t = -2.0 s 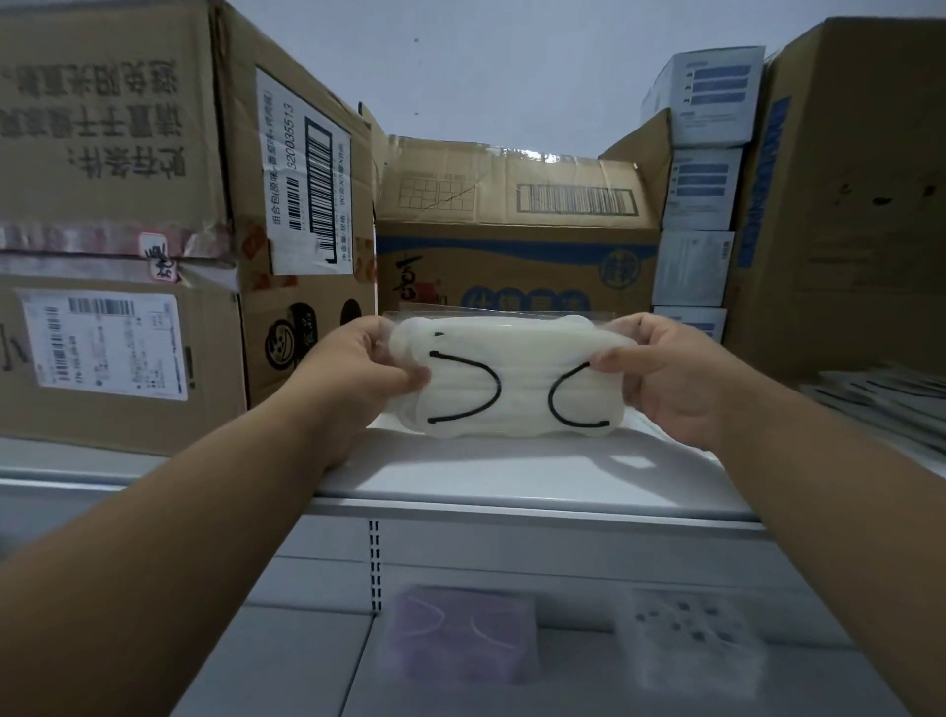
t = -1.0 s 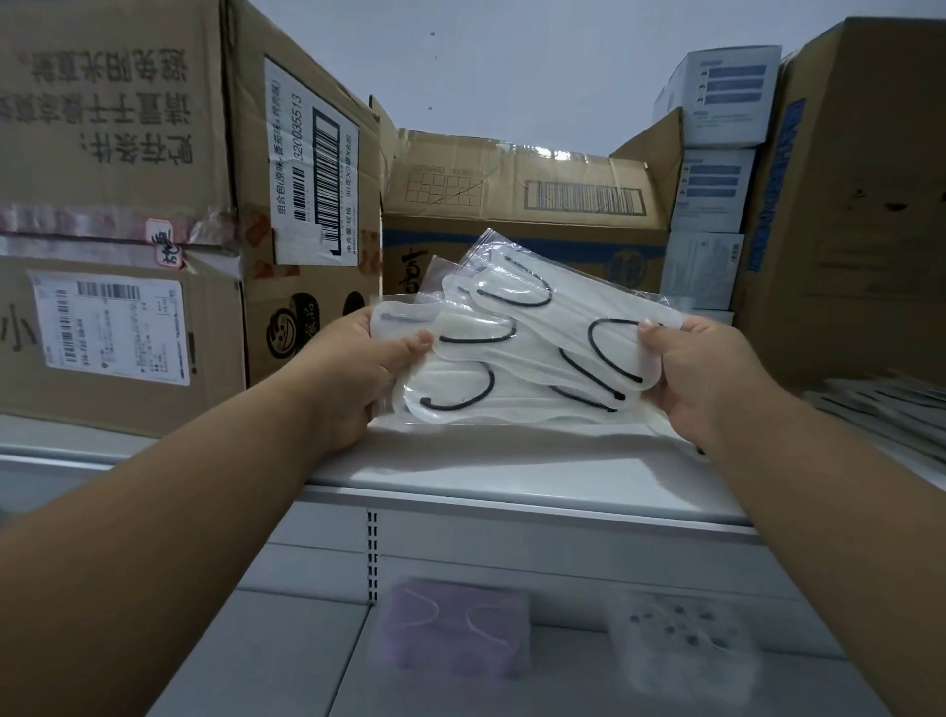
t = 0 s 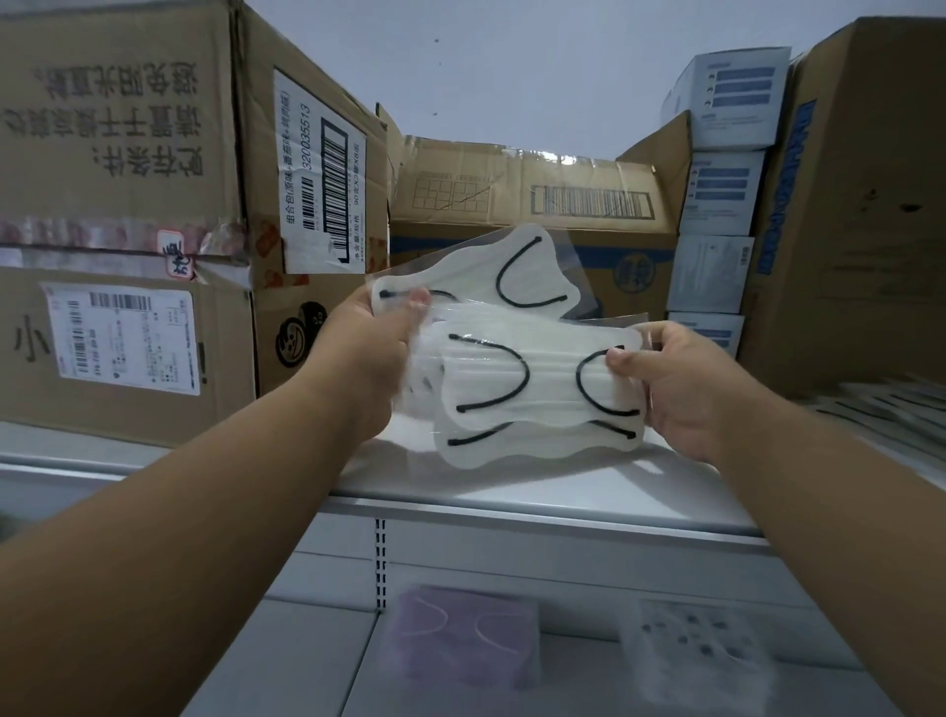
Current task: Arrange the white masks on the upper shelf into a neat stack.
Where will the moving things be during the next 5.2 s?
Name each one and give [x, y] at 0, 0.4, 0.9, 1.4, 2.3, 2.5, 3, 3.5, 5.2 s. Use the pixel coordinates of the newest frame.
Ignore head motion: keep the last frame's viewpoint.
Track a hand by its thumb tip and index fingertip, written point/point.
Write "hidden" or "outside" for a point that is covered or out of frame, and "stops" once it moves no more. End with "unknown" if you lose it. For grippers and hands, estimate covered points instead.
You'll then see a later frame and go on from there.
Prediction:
bunch of wrapped white masks: [517, 355] [556, 297] [560, 296] [508, 343] [519, 365] [519, 372] [504, 362] [518, 369] [511, 378]
left hand: [421, 293]/[421, 287] [518, 318]/[509, 291] [543, 272]/[535, 280] [453, 304]/[456, 292] [426, 380]/[437, 356] [415, 378]/[434, 363] [414, 347]/[438, 355] [482, 399]/[492, 372] [738, 401]/[729, 384]
right hand: [605, 354]/[608, 341] [628, 335]/[613, 340] [633, 304]/[640, 307] [587, 373]/[566, 331] [601, 384]/[584, 360] [604, 388]/[593, 378] [590, 356]/[577, 363] [574, 362]/[577, 370] [783, 402]/[767, 397]

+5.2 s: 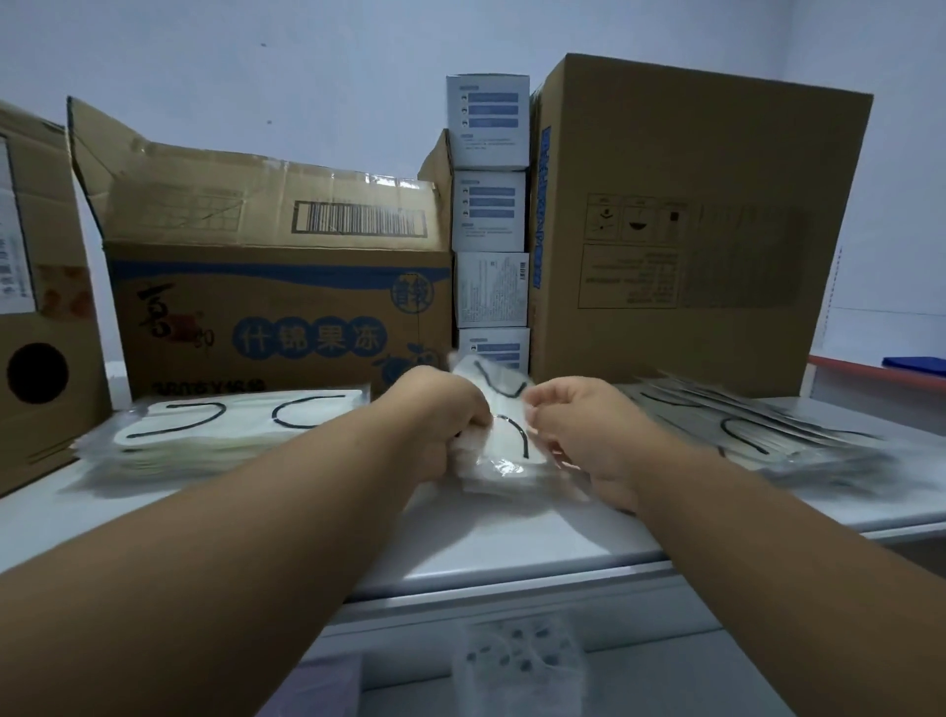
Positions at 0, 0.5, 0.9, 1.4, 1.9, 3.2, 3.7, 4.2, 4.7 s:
bunch of wrapped white masks: [500, 429] [477, 341] [352, 357] [266, 366] [248, 447] [228, 352] [249, 399] [242, 412] [243, 412]
left hand: [490, 422]/[479, 406] [465, 351]/[429, 308] [313, 361]/[315, 308] [160, 373]/[148, 318] [118, 463]/[138, 358] [94, 335]/[74, 292] [132, 390]/[146, 402] [204, 444]/[230, 387] [211, 449]/[235, 368]
right hand: [533, 418]/[524, 413] [484, 344]/[481, 324] [357, 353]/[368, 330] [329, 312]/[409, 331] [327, 418]/[349, 383] [343, 366]/[370, 326] [330, 387]/[339, 383] [256, 449]/[266, 377] [264, 452]/[267, 378]

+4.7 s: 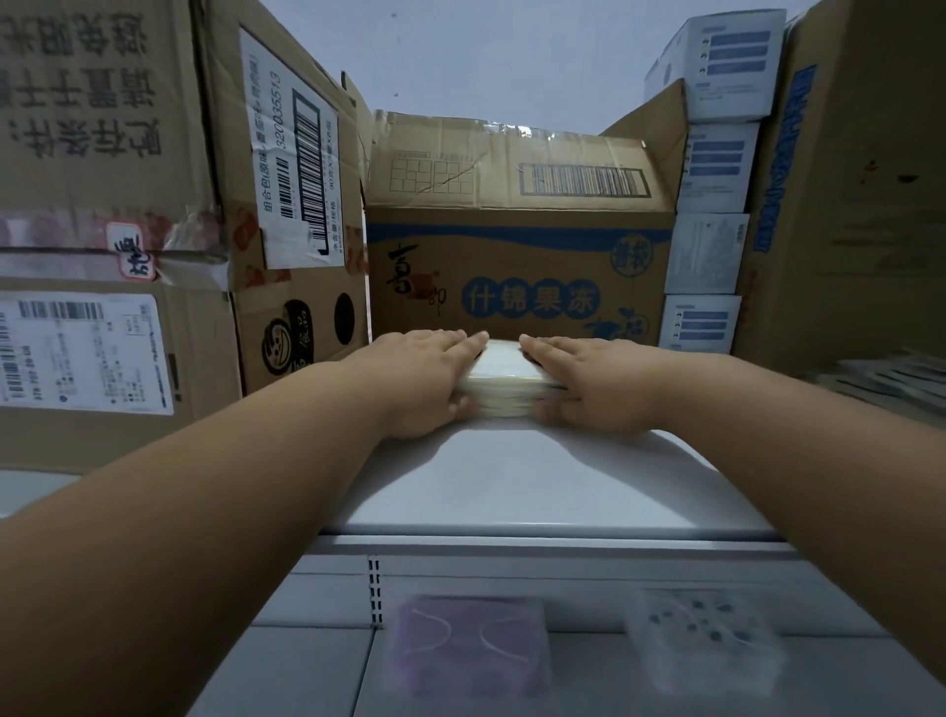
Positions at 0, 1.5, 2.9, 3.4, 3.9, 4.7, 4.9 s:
bunch of wrapped white masks: [503, 364] [501, 361] [503, 377] [507, 391] [501, 376] [504, 364] [507, 363]
left hand: [482, 395]/[489, 323] [466, 372]/[482, 316] [510, 349]/[499, 337] [513, 370]/[505, 343] [466, 434]/[487, 365] [474, 364]/[418, 331] [468, 361]/[407, 334]
right hand: [529, 401]/[515, 333] [551, 397]/[525, 345] [498, 368]/[507, 352] [502, 426]/[497, 359] [544, 432]/[500, 364] [571, 314]/[587, 337] [580, 297]/[592, 322]

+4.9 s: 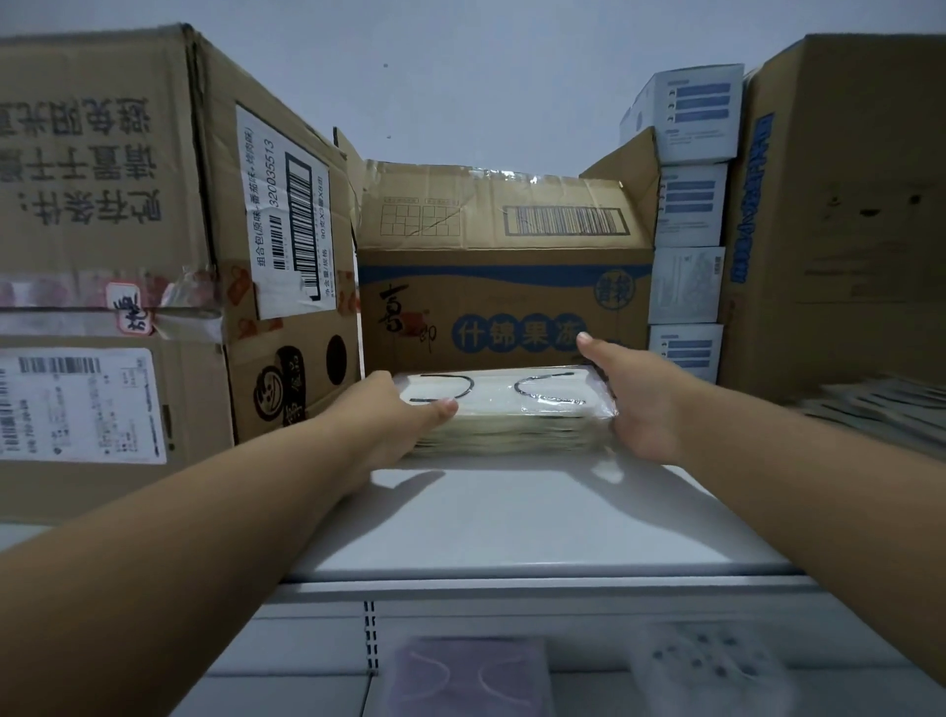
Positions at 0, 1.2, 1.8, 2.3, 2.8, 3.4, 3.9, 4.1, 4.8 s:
bunch of wrapped white masks: [500, 395] [487, 390] [492, 392] [505, 385] [498, 405] [477, 390] stops
bunch of wrapped greyish-white masks: [881, 408] [881, 408] [881, 408] [881, 408] [881, 408] [881, 408] [881, 408] [869, 427] [831, 416]
left hand: [458, 398]/[398, 372] [454, 400]/[394, 369] [459, 425]/[420, 386] [439, 382]/[456, 388] [459, 383]/[472, 384] [795, 404]/[786, 408] outside outside outside/[929, 409]
right hand: [564, 333]/[578, 354] [534, 380]/[566, 380] [538, 396]/[555, 404] [550, 374]/[557, 393] [519, 386]/[517, 382] [855, 330]/[840, 339] outside outside outside

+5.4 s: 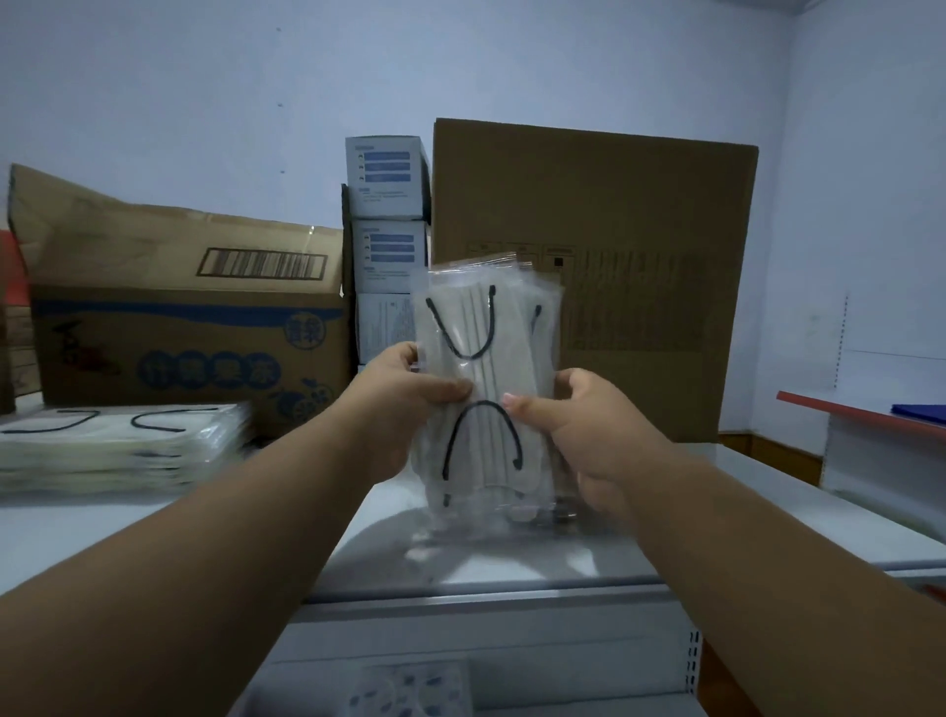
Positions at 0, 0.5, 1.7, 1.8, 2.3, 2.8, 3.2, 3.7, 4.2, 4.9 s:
bunch of wrapped greyish-white masks: [485, 392] [394, 373] [399, 381] [405, 376] [396, 384] [413, 376] [403, 385] [406, 390] [370, 416] [381, 410]
left hand: [471, 389]/[460, 365] [335, 356]/[334, 340] [312, 373]/[308, 356] [308, 372]/[304, 354] [340, 398]/[326, 362] [321, 386]/[320, 365] [323, 387]/[332, 368] [315, 415]/[329, 390] [302, 373]/[304, 384] [295, 395]/[292, 383]
right hand: [499, 399]/[528, 392] [406, 352]/[394, 349] [443, 376]/[429, 370] [452, 370]/[438, 365] [421, 377]/[408, 368] [450, 378]/[442, 363] [428, 394]/[430, 382] [453, 382]/[446, 386] [409, 393]/[410, 396] [422, 408]/[434, 394]

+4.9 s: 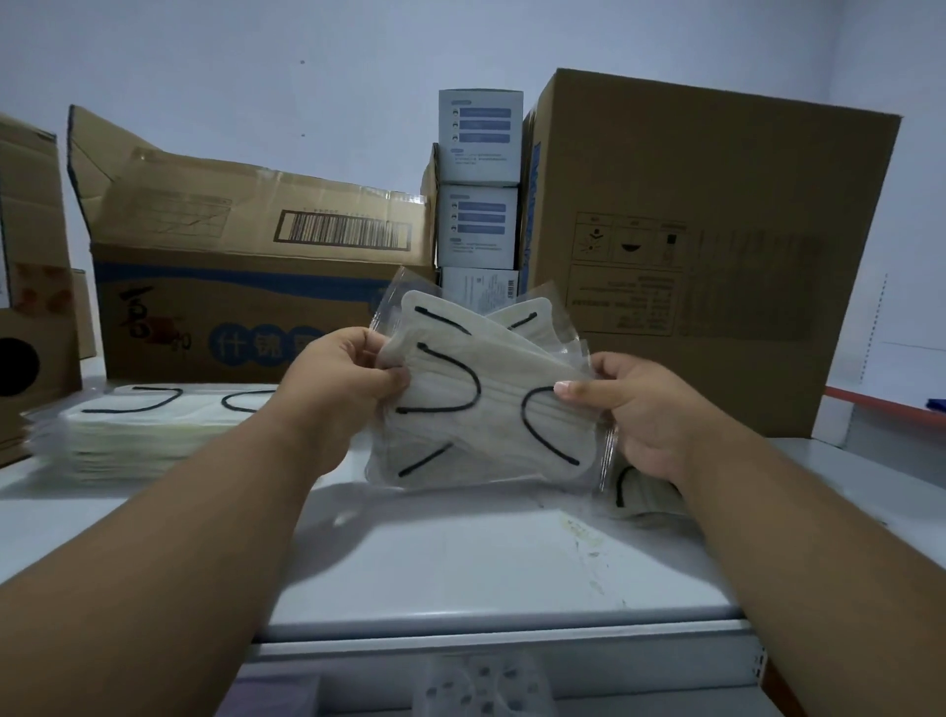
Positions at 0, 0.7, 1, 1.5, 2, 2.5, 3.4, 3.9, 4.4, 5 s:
bunch of wrapped greyish-white masks: [485, 396] [481, 406] [486, 416] [499, 421] [499, 413] [501, 414] [519, 446] [428, 434] stops
bunch of wrapped greyish-white masks: [647, 495] [647, 495] [647, 495] [647, 495] [647, 495] [647, 495] [647, 495] [647, 495] [647, 495] [879, 473]
left hand: [408, 379]/[405, 365] [435, 399]/[415, 348] [420, 399]/[414, 335] [439, 385]/[427, 353] [401, 417]/[417, 372] [411, 400]/[427, 398] [425, 430]/[437, 438] [473, 410]/[484, 421] [654, 465]/[652, 474] [765, 482]/[737, 487]
right hand: [552, 397]/[556, 381] [554, 406]/[559, 377] [563, 437]/[546, 407] [576, 418]/[564, 393] [587, 418]/[569, 394] [588, 416]/[592, 403] [598, 445]/[592, 446] [619, 428]/[611, 448] [711, 446]/[691, 455] [794, 438]/[805, 399]

